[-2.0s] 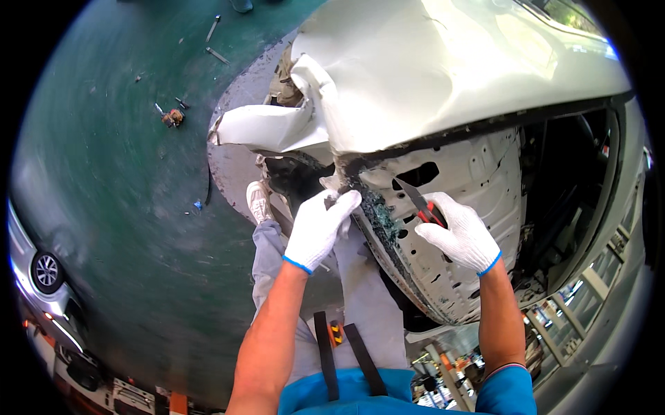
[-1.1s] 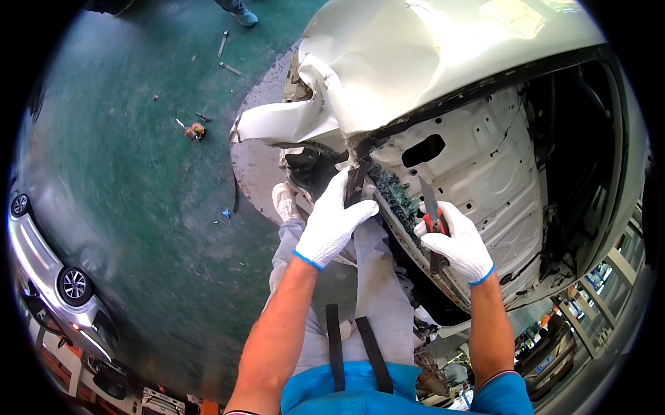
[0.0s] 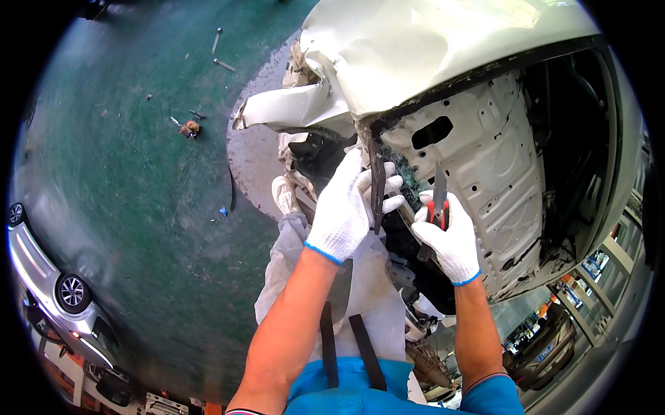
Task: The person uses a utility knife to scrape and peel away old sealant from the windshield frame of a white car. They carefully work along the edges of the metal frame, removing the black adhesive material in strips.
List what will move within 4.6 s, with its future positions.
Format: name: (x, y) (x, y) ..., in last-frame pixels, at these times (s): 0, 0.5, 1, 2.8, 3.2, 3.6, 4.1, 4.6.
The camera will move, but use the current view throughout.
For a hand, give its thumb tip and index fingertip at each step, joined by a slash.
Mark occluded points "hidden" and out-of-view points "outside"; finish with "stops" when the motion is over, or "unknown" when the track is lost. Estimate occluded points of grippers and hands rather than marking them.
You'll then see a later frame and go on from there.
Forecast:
red and black utility knife: (439, 212) (414, 211) (431, 205) (446, 176) (406, 163) (405, 155) (398, 152) (392, 158)
short black sealant strip: hidden hidden hidden hidden hidden hidden (355, 171) (350, 203)
long black sealant strip: (377, 183) (379, 179) (387, 152) (393, 158) (377, 159) (375, 154) stops
left hand: (353, 151)/(374, 150) (359, 162)/(376, 153) (397, 165)/(398, 159) (404, 181)/(389, 167) (378, 184)/(371, 172) (369, 162)/(369, 166) (365, 168)/(365, 171) (356, 206)/(349, 193)
right hand: (418, 225)/(424, 199) (384, 228)/(401, 203) (408, 213)/(420, 196) (422, 186)/(430, 170) (386, 177)/(398, 167) (384, 172)/(393, 163) (377, 166)/(386, 161) (371, 174)/(377, 165)

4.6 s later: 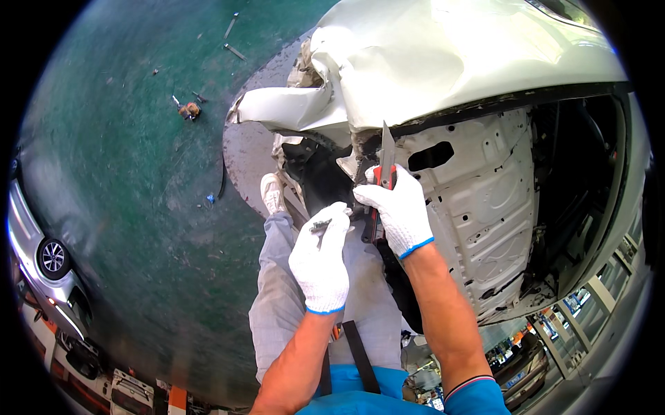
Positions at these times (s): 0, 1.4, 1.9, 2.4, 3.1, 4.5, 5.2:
red and black utility knife: (386, 176) (390, 174) (346, 280) (353, 288) (378, 295) (364, 314) (348, 293)
short black sealant strip: (335, 218) (266, 316) (280, 296) (299, 296) (315, 306) (303, 299) (302, 296)
long black sealant strip: (365, 169) (368, 170) (362, 194) stops
left hand: (340, 221)/(335, 207) (250, 322)/(248, 304) (254, 297)/(252, 261) (283, 304)/(270, 264) (288, 300)/(291, 286) (282, 293)/(279, 264) (289, 292)/(284, 270)
right hand: (360, 189)/(369, 181) (362, 186)/(377, 177) (318, 304)/(317, 278) (331, 313)/(342, 297) (352, 325)/(361, 306) (346, 323)/(350, 314) (328, 313)/(335, 293)

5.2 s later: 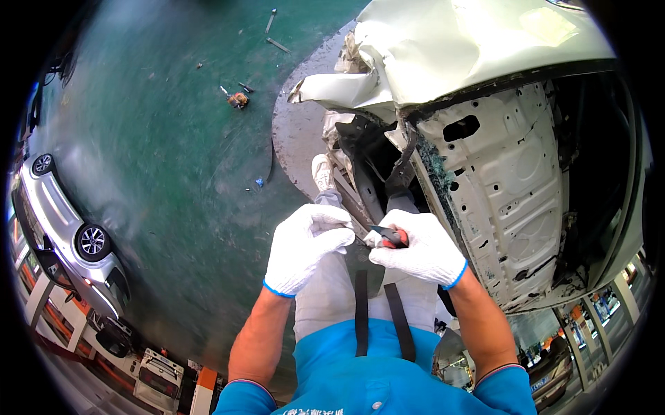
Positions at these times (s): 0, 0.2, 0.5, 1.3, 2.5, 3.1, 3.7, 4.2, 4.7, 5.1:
short black sealant strip: (356, 238) (356, 236) (355, 235) (360, 228) (366, 233) (368, 239) (367, 237) (369, 247) (370, 251) (366, 243)
left hand: (346, 233)/(342, 215) (346, 230)/(342, 211) (344, 228)/(341, 207) (340, 223)/(345, 200) (364, 244)/(364, 214) (357, 233)/(363, 218) (375, 252)/(374, 222) (373, 267)/(369, 237) (361, 245)/(365, 228) (320, 214)/(319, 201)

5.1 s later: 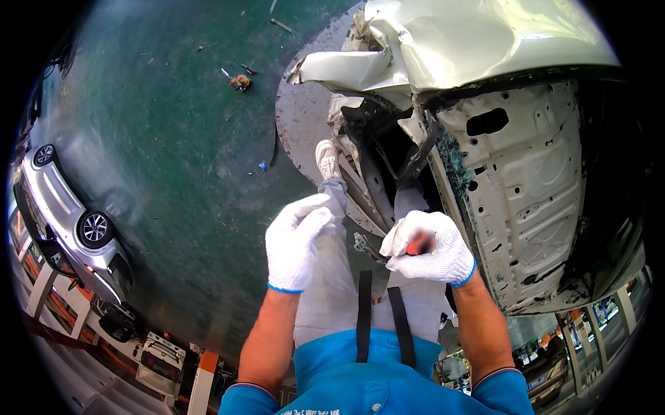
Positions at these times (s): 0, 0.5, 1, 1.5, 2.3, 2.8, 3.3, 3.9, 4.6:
red and black utility knife: (419, 244) (397, 235) (381, 234) (385, 228) (391, 228) (376, 241) (384, 235) (383, 228) (371, 238)
short black sealant strip: (372, 251) (354, 236) (351, 235) (349, 241) (355, 245) (350, 251) (354, 258) (351, 248) (343, 260)
left hand: (320, 212)/(320, 198) (276, 195)/(260, 189) (346, 234)/(340, 212) (349, 241)/(353, 222) (280, 203)/(268, 193) (341, 237)/(342, 245) (344, 264)/(346, 263) (286, 211)/(280, 192) (326, 251)/(329, 246)
right hand: (392, 266)/(398, 252) (375, 251)/(378, 236) (363, 248)/(367, 235) (358, 260)/(365, 240) (366, 263)/(376, 242) (357, 262)/(365, 245) (369, 266)/(373, 249) (362, 258)/(370, 245) (354, 273)/(358, 253)

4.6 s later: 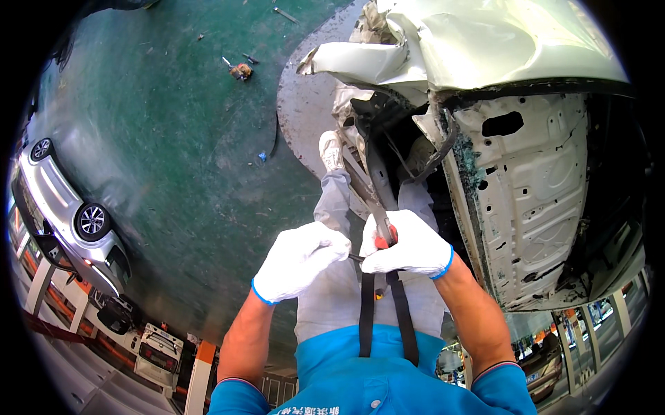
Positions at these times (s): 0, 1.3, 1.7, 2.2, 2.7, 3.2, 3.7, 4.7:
red and black utility knife: (386, 237) (442, 221) (442, 223) (478, 222) (547, 223) (545, 214) (542, 201) (543, 213)
short black sealant strip: (356, 258) (368, 241) (373, 237) (415, 234) (537, 166) (583, 212) (580, 222) hidden
left hand: (339, 249)/(342, 244) (323, 216)/(330, 212) (326, 215)/(333, 209) (369, 232)/(366, 225) (524, 186)/(512, 182) (594, 206)/(586, 202) (591, 214)/(587, 210) (620, 186)/(614, 180)
right hand: (368, 272)/(372, 251) (414, 249)/(423, 233) (414, 248)/(419, 233) (459, 242)/(466, 233) (541, 216)/(537, 219) (549, 204)/(543, 210) (550, 202)/(539, 203) (555, 215)/(539, 212)

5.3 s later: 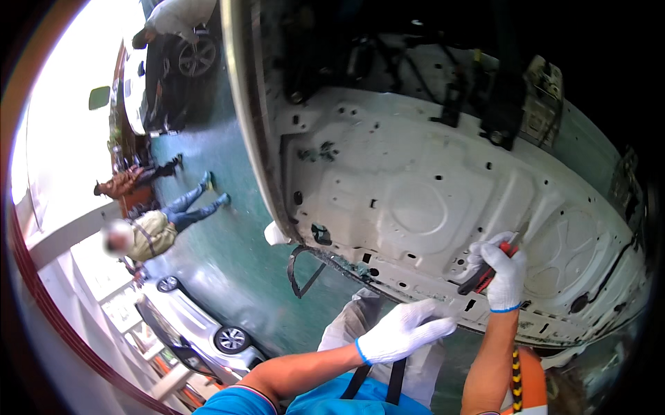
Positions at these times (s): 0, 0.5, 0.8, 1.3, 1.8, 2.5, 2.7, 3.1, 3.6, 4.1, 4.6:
red and black utility knife: (492, 265) (521, 258) (507, 261) (331, 252) (326, 243) (356, 256) (356, 260) (339, 249) (347, 248) (350, 248) (361, 256)
long black sealant strip: (292, 272) (292, 272) (309, 255) (310, 250) (319, 252) (315, 249) (319, 247) (322, 250) (325, 249) (316, 251) (320, 251)
left hand: (446, 324)/(444, 319) (291, 259)/(290, 251) (314, 255)/(325, 261) (316, 254)/(327, 266) (320, 256)/(335, 256) (316, 246)/(324, 253) (321, 243)/(331, 256) (330, 260)/(332, 256) (331, 261)/(334, 261) (316, 250)/(324, 263) (320, 250)/(329, 263)
right hand: (489, 246)/(491, 245) (526, 232)/(527, 232) (503, 239)/(509, 233) (333, 262)/(330, 243) (334, 258)/(325, 237) (363, 269)/(359, 249) (363, 272)/(359, 255) (346, 259)/(340, 243) (355, 257)/(355, 244) (359, 257)/(361, 247) (367, 268)/(372, 255)

